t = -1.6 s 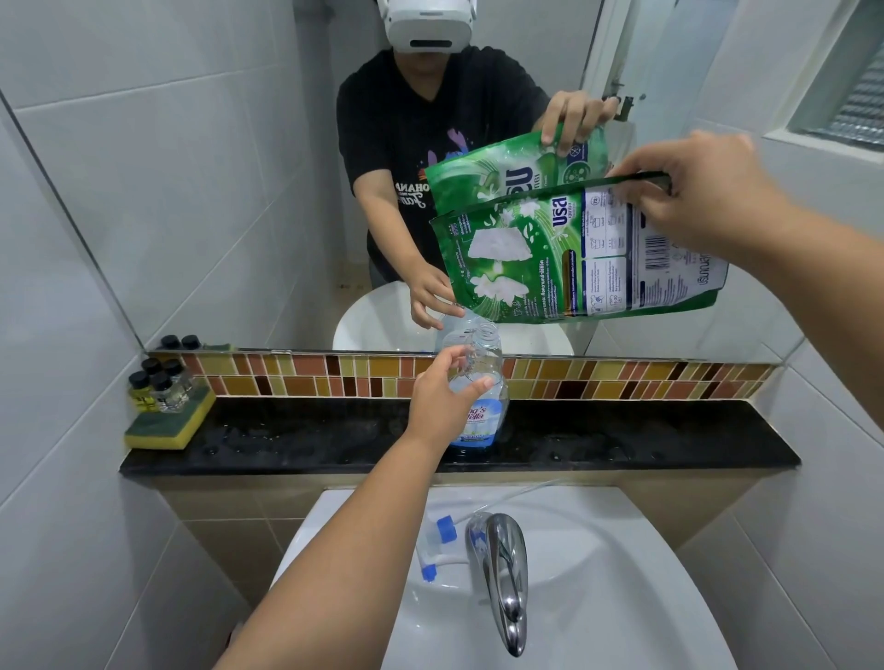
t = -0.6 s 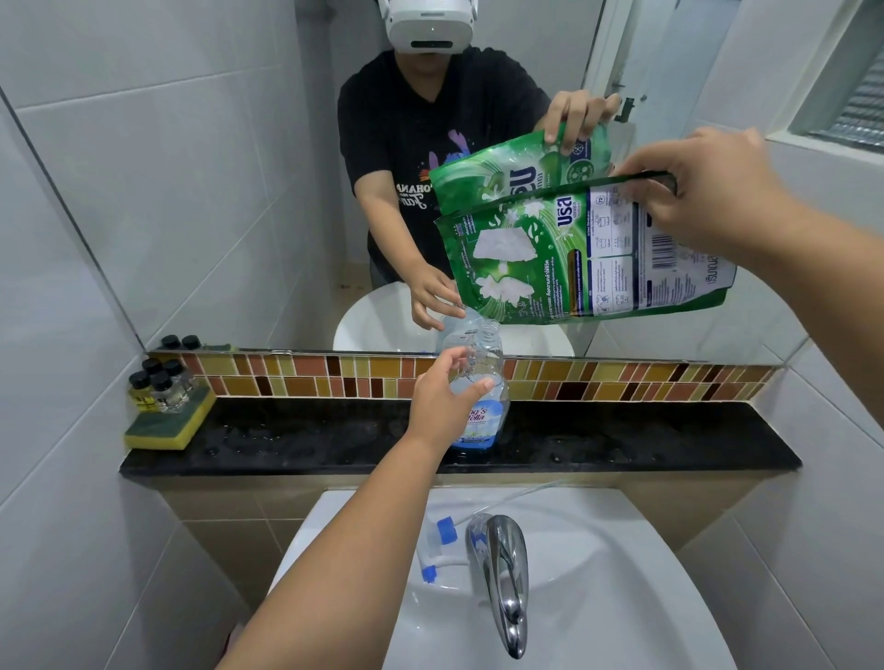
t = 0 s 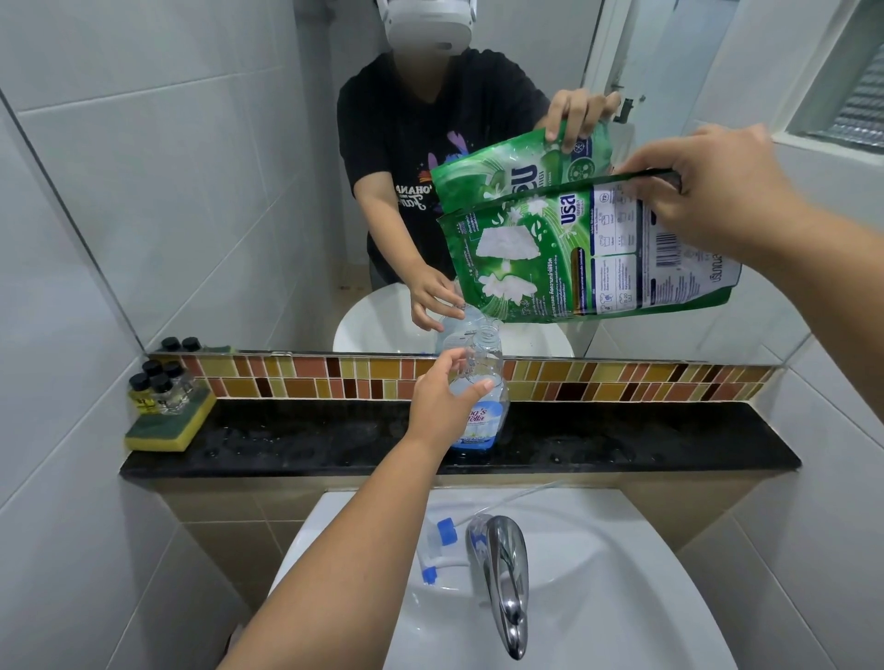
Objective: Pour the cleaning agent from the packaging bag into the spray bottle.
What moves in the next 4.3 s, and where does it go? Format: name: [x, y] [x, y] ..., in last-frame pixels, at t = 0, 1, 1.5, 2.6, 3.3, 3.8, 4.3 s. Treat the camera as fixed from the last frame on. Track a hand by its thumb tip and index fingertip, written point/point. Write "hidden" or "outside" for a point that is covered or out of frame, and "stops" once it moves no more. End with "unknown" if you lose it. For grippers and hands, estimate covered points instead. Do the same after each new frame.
green detergent refill pouch: [588, 251] [592, 248] [595, 244] [594, 246] [592, 251] [595, 263] [597, 286]
right hand: [627, 171]/[614, 167] [635, 169]/[620, 166] [638, 163]/[623, 160] [639, 167]/[622, 164] [636, 173]/[620, 167] [645, 192]/[626, 191] [647, 236]/[636, 230]

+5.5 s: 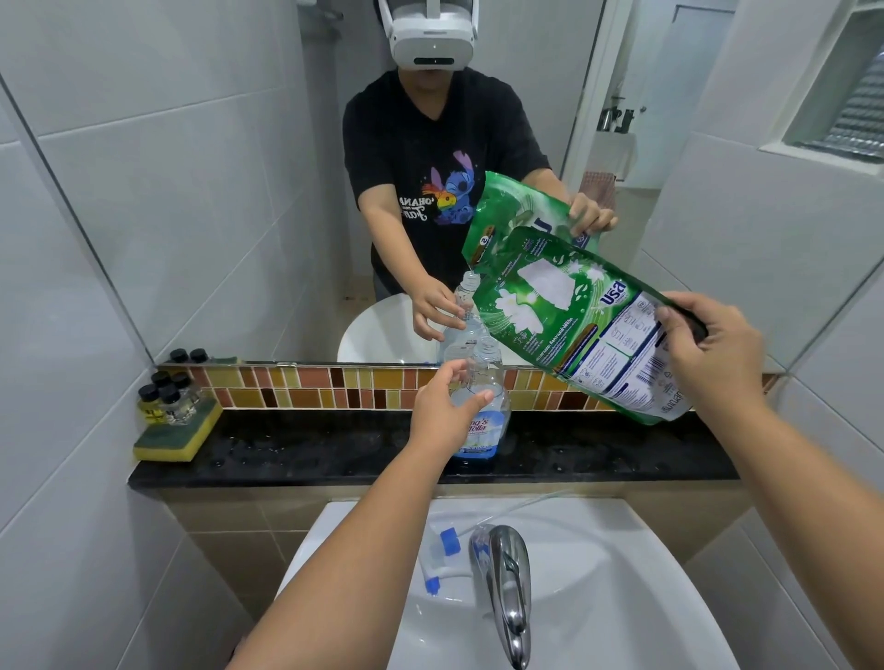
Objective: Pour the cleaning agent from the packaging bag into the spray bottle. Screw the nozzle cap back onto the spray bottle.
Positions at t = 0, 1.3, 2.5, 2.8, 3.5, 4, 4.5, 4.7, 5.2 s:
green detergent refill pouch: [587, 326] [578, 344] [583, 366] [591, 364] [613, 358] [594, 374] stops
left hand: [489, 387]/[472, 360] [489, 388]/[471, 360] [491, 389]/[471, 362] [490, 388]/[470, 363] [489, 390]/[470, 366] [485, 390]/[465, 366] [485, 403]/[460, 369] [457, 427]/[437, 393] [398, 528]/[394, 507]
right hand: [665, 312]/[653, 296] [657, 355]/[652, 337] [643, 395]/[639, 386] [633, 400]/[630, 390] [646, 398]/[643, 384] [617, 410]/[619, 398] [617, 412]/[619, 395] [637, 413]/[643, 401] [477, 517]/[460, 505]

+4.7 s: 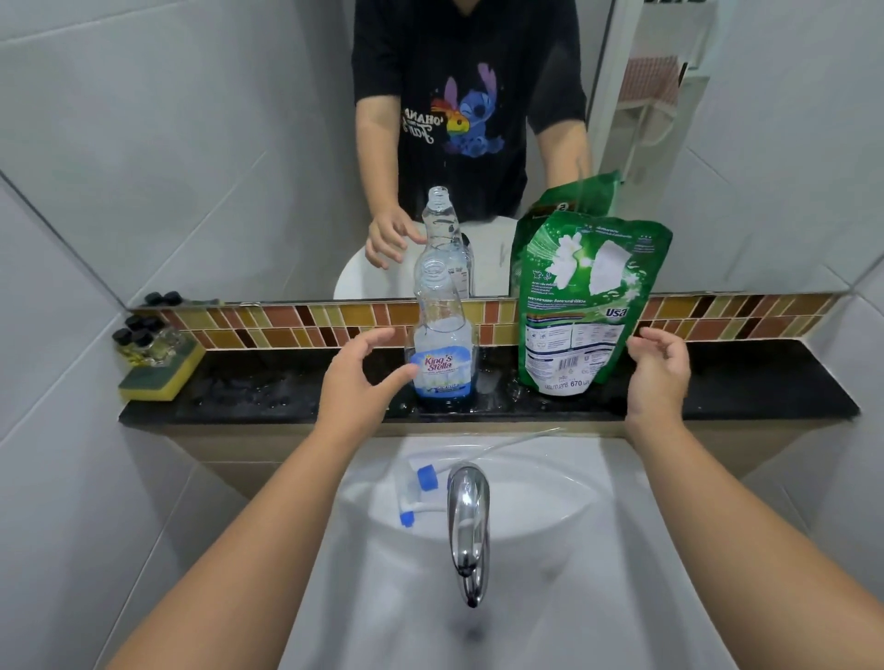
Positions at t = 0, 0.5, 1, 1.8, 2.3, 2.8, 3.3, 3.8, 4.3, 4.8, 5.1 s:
white and blue trigger nozzle cap: [413, 489] [413, 489] [402, 490] [376, 458] [495, 191] outside outside [421, 221] [426, 243] stops
left hand: [413, 365]/[392, 329] [365, 465]/[363, 445] [352, 452]/[337, 402] [334, 447]/[338, 399] [379, 372]/[372, 339] [452, 344]/[429, 296] [440, 347]/[427, 304] [448, 341]/[430, 306] stops
right hand: [633, 346]/[640, 331] [439, 457]/[425, 444] [408, 475]/[401, 463] [397, 462]/[357, 424] [468, 247]/[529, 132] outside [421, 44]/outside [409, 259]/[441, 201] [415, 279]/[438, 217] [422, 264]/[436, 212] [419, 267]/[440, 205]

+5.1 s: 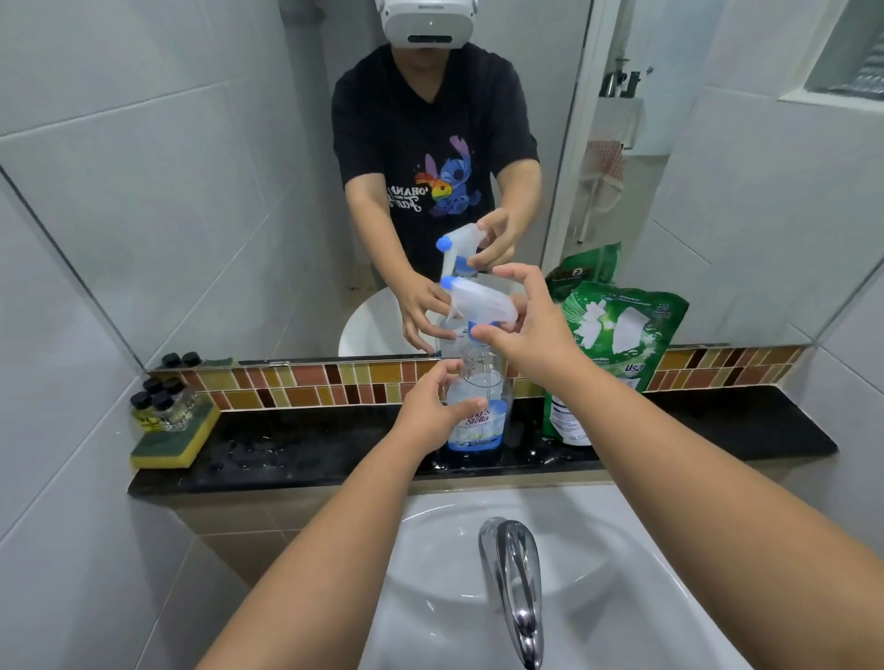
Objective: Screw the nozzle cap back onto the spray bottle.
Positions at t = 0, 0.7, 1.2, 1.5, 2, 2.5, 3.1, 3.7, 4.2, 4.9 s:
clear spray bottle with blue label: [477, 398] [478, 397] [480, 400] [478, 401] [479, 399] [478, 397] [476, 401] [412, 409] [218, 396] [197, 398]
white and blue trigger nozzle cap: [479, 304] [484, 307] [482, 313] [483, 312] [477, 305] [471, 302] [472, 304] [371, 283] [182, 291] [178, 303]
left hand: [487, 397]/[470, 364] [488, 396]/[472, 361] [487, 399]/[471, 365] [484, 396]/[471, 366] [483, 393]/[467, 363] [484, 394]/[467, 363] [484, 398]/[466, 366] [404, 418]/[380, 393] [216, 413]/[201, 383] [205, 411]/[193, 394]
right hand: [472, 329]/[493, 276] [461, 368]/[471, 258] [474, 317]/[478, 292] [485, 272]/[470, 290] [459, 305]/[482, 294] [476, 315]/[501, 300] [466, 321]/[489, 315] [365, 284]/[377, 283] [181, 294]/[202, 296] [164, 319]/[193, 291]

